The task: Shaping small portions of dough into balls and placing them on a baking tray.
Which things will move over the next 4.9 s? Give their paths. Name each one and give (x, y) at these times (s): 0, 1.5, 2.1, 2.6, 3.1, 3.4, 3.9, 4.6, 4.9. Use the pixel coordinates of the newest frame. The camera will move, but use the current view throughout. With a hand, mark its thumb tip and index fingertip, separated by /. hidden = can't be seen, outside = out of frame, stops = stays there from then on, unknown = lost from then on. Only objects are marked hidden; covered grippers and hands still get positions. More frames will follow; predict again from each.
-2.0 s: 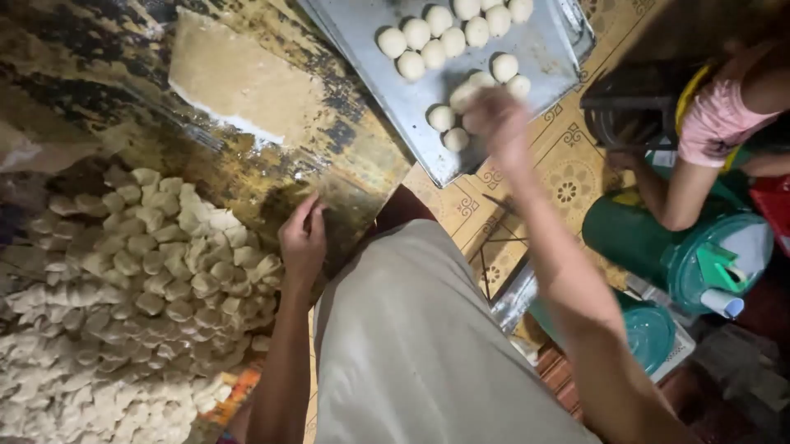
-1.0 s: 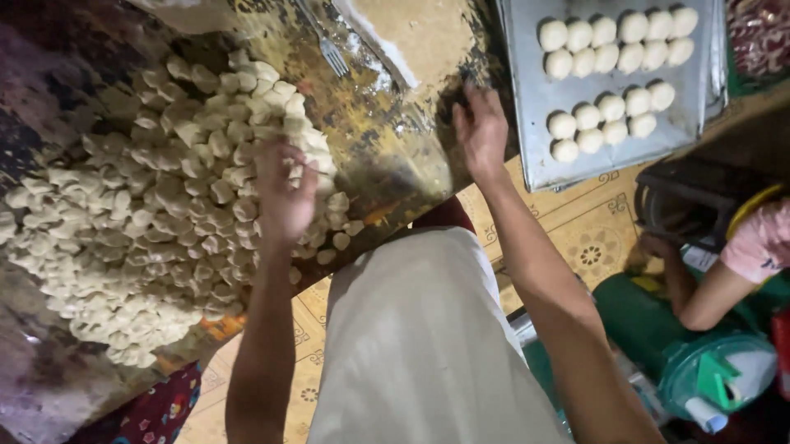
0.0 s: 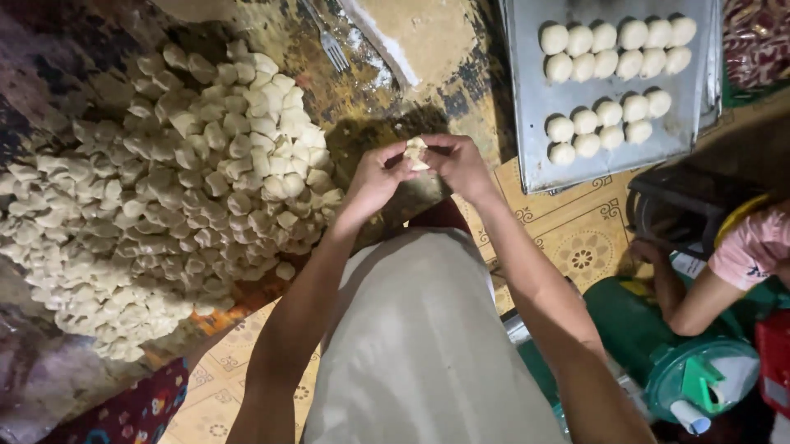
small dough ball: (416, 153) (432, 164) (653, 139) (642, 118) stops
small dough ball: hidden hidden hidden hidden (326, 190) (358, 189) (392, 130) (398, 135) (391, 137)
left hand: (410, 162)/(407, 147) (410, 168)/(421, 138) (411, 193)/(418, 178) (294, 184)/(290, 168) (339, 201)/(334, 185) (375, 207)/(369, 187) (403, 141)/(396, 131) (411, 160)/(404, 132) (402, 156)/(397, 131)
right hand: (423, 159)/(421, 143) (431, 164)/(432, 155) (585, 174)/(588, 161) (518, 148)/(513, 146) (427, 80)/(433, 90) (413, 91)/(427, 93) (412, 156)/(404, 126) (407, 141)/(409, 130) (403, 142)/(406, 129)

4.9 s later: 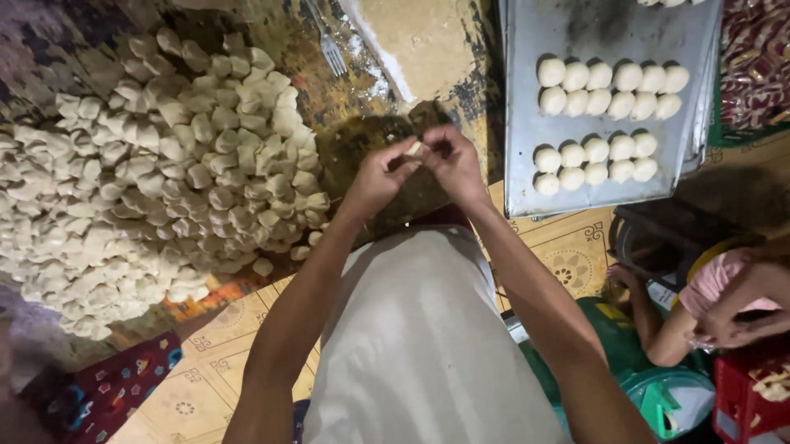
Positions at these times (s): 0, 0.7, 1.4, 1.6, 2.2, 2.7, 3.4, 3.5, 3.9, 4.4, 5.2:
small dough ball: (415, 149) (429, 163) (449, 182) (510, 167) (669, 127) stops
small dough ball: hidden hidden hidden hidden hidden hidden (403, 132) (410, 123) (417, 140) (405, 153) (430, 168)
left hand: (417, 166)/(415, 140) (427, 166)/(434, 164) (415, 177)/(428, 160) (402, 181)/(412, 164) (290, 122)/(284, 96) (283, 123)/(280, 110) (399, 148)/(394, 132) (418, 140)/(407, 122) (421, 162)/(417, 138) (401, 164)/(402, 146) (429, 188)/(437, 152)
right hand: (421, 152)/(424, 140) (432, 172)/(431, 163) (448, 191)/(455, 180) (639, 161)/(630, 149) (584, 153)/(600, 123) (445, 93)/(449, 75) (430, 134)/(423, 126) (426, 159)/(419, 132) (428, 149)/(425, 136) (410, 159)/(406, 153) (439, 162)/(438, 156)

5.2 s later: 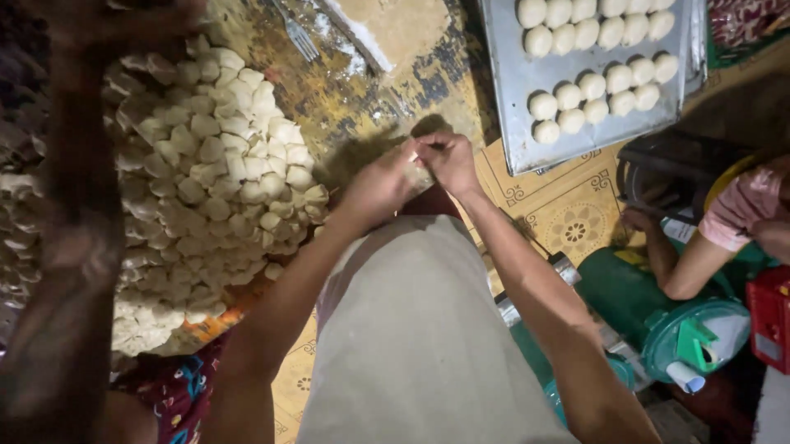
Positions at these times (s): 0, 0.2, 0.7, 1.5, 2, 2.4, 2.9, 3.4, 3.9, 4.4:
metal baking tray with dough balls: (586, 49) (586, 49) (586, 49) (586, 49) (586, 49) (586, 49) (586, 49) outside outside outside
metal fork: (293, 28) (293, 28) (293, 28) (293, 28) (293, 28) (346, 50) (426, 81) (482, 12) outside outside
small dough ball: (415, 154) (408, 154) (693, 92) (627, 106) stops
left hand: (411, 178)/(411, 140) (383, 138)/(387, 112) (389, 167)/(396, 147) (338, 192)/(346, 176) (188, 227)/(189, 207) (215, 201)/(211, 184) (325, 209)/(327, 185) (442, 156)/(433, 146) (455, 136)/(449, 131) (458, 134)/(447, 124)
right hand: (417, 149)/(414, 143) (404, 161)/(403, 148) (655, 100)/(659, 102) (364, 174)/(365, 170) (274, 202)/(272, 195) (276, 47)/(291, 55) (364, 120)/(365, 113) outside outside outside

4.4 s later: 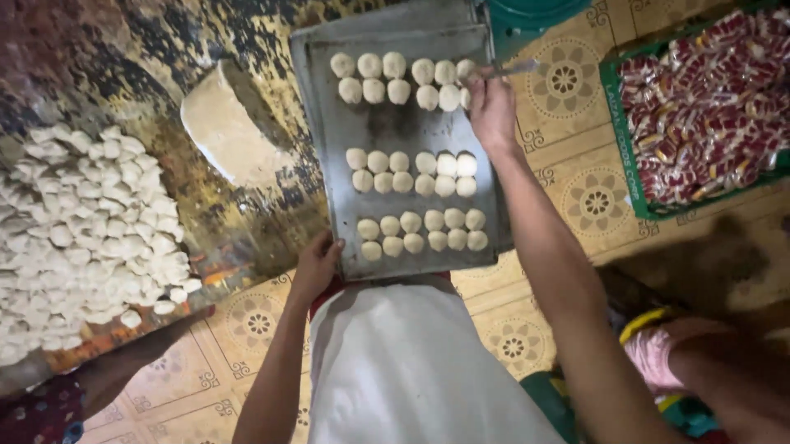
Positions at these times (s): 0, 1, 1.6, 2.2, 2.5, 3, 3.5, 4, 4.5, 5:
metal baking tray with dough balls: (405, 154) (394, 172) (393, 173) (360, 163) (347, 159) (355, 159) (361, 162) (372, 168) (416, 171) (369, 165)
metal fork: (504, 72) (486, 85) (464, 165) (445, 154) (472, 156) (493, 155) (485, 174) (491, 192) (475, 182) (437, 223)
left hand: (339, 245)/(340, 235) (340, 264)/(343, 251) (339, 260)/(347, 248) (308, 245)/(308, 244) (299, 241)/(299, 246) (302, 237)/(303, 241) (309, 237)/(308, 241) (326, 253)/(328, 248) (362, 253)/(362, 249) (324, 246)/(327, 242)
right hand: (479, 84)/(475, 77) (369, 104)/(378, 105) (333, 178)/(344, 180) (371, 179)/(376, 180) (404, 171)/(396, 172) (432, 165)/(426, 164) (423, 192)/(428, 189) (391, 203)/(396, 201) (379, 203)/(386, 202) (338, 240)/(342, 241)

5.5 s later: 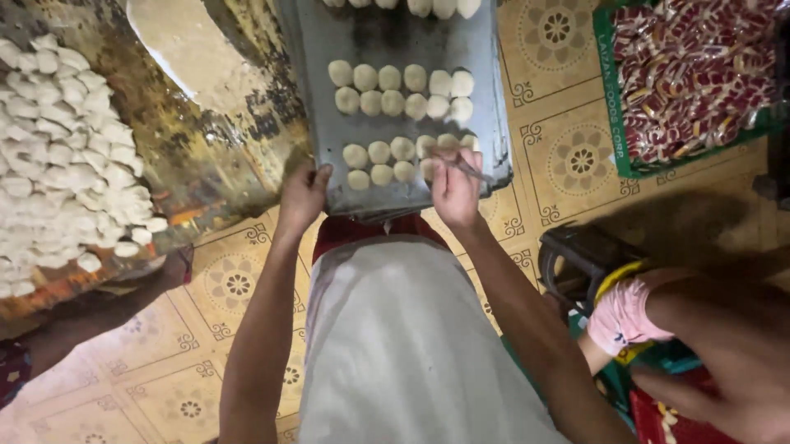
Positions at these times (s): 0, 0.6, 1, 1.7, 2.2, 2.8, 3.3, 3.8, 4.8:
metal baking tray with dough balls: (395, 86) (378, 77) (423, 81) (484, 98) (458, 113) (364, 94) outside hidden hidden
metal fork: (459, 166) (508, 166) (516, 173) (487, 193) (510, 163) (542, 119) outside hidden hidden
left hand: (327, 168)/(324, 176) (310, 156)/(307, 170) (355, 157)/(345, 162) (413, 177)/(399, 184) (352, 187)/(354, 180) (225, 273)/(221, 206) outside outside unknown
right hand: (436, 161)/(428, 160) (472, 155)/(468, 154) (492, 167)/(491, 165) (467, 193)/(468, 190) (563, 163)/(567, 145) (502, 104)/(496, 106) outside unknown

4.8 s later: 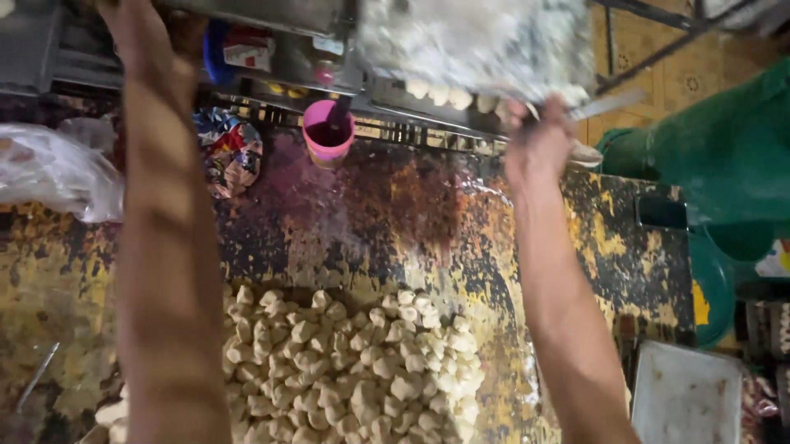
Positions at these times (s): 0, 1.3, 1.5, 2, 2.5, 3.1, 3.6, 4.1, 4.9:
metal fork: (592, 110) (625, 363) stops
small dough ball: hidden hidden hidden outside outside outside outside (534, 442) outside
right hand: (559, 102)/(554, 101) outside/(520, 441) (587, 436)/(599, 421) (591, 402)/(595, 407) (567, 408)/(573, 414) (590, 443)/(591, 443) outside/(564, 435) outside/(541, 438) outside

